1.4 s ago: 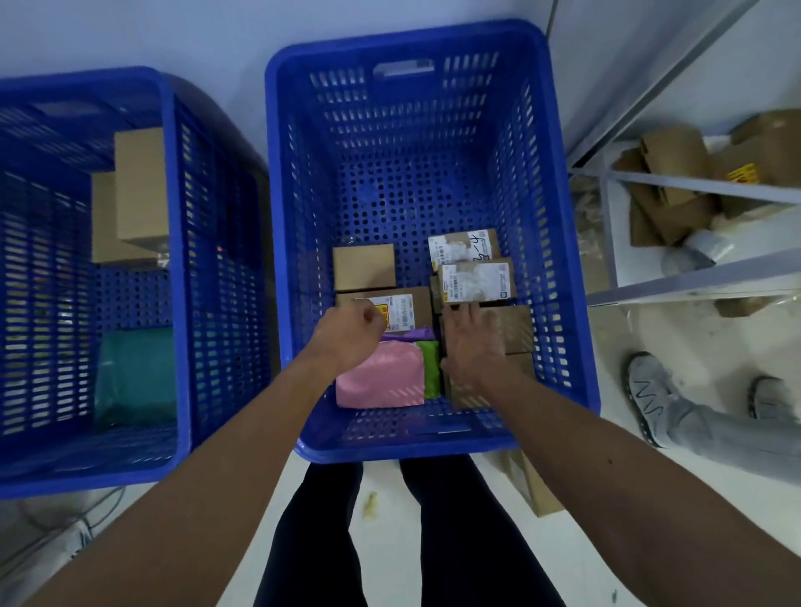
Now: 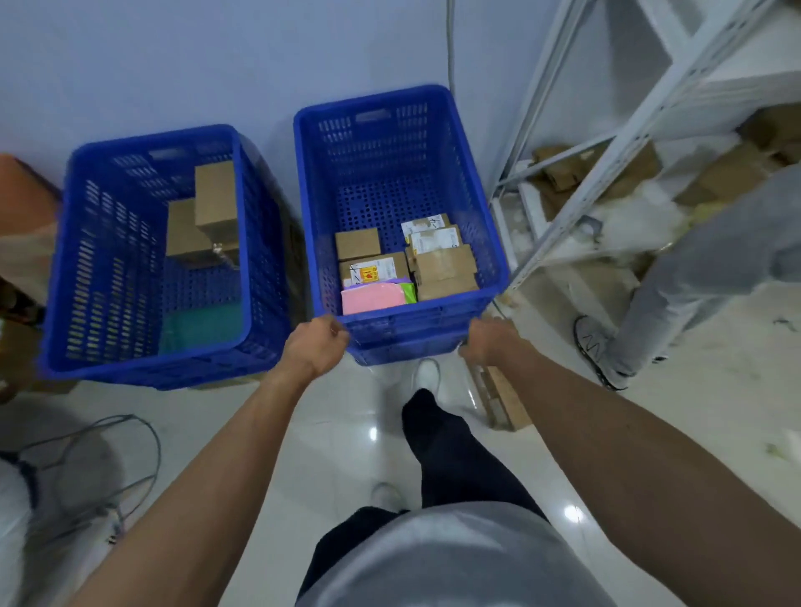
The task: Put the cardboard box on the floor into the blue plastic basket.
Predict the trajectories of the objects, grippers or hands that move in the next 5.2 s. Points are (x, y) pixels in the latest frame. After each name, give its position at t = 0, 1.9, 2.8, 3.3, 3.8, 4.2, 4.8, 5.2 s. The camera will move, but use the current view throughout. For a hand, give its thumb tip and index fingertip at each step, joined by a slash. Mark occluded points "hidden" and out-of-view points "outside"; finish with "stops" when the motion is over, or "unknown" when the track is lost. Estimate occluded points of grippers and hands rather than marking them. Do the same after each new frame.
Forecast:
large cardboard box marked 2-4: (499, 392) (510, 373) (508, 385) (502, 403) (472, 423) (354, 446) (160, 437) (114, 326)
left hand: (339, 332)/(341, 340) (482, 405)/(491, 412) (477, 418)/(488, 423) (463, 447)/(479, 454) (425, 489)/(442, 495) (313, 518)/(336, 528) (115, 511)/(134, 519) (83, 415)/(100, 408)
right hand: (458, 345)/(468, 334) (516, 394)/(523, 373) (524, 390)/(537, 375) (532, 403)/(540, 380) (524, 414)/(529, 382) (419, 413)/(430, 377) (218, 402)/(283, 348) (146, 293)/(223, 253)

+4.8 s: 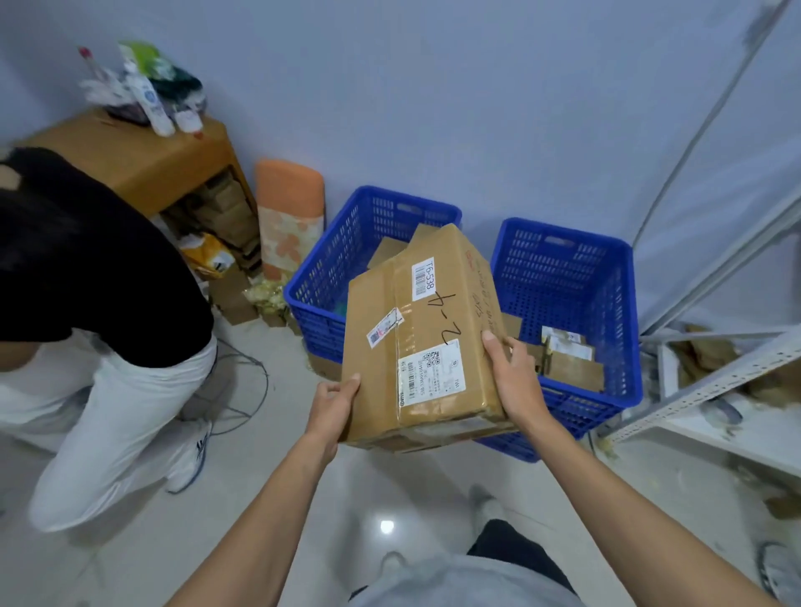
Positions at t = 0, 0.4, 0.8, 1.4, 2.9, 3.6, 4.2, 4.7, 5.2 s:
large cardboard box marked 2-4: (423, 340) (419, 279) (432, 226) (387, 183) (370, 203) (379, 229) (370, 228) (365, 274) (366, 296)
left hand: (357, 374)/(351, 390) (363, 316)/(360, 320) (386, 262)/(375, 262) (345, 219)/(344, 229) (339, 199)/(345, 223) (335, 204)/(342, 223) (330, 204)/(331, 210) (322, 259)/(320, 259) (338, 287)/(327, 287)
right hand: (487, 331)/(501, 334) (466, 265)/(483, 270) (461, 208)/(474, 215) (401, 181)/(433, 176) (408, 196)/(451, 217) (423, 225)/(425, 245) (407, 232)/(416, 250) (397, 273)/(412, 289) (391, 293)/(416, 311)

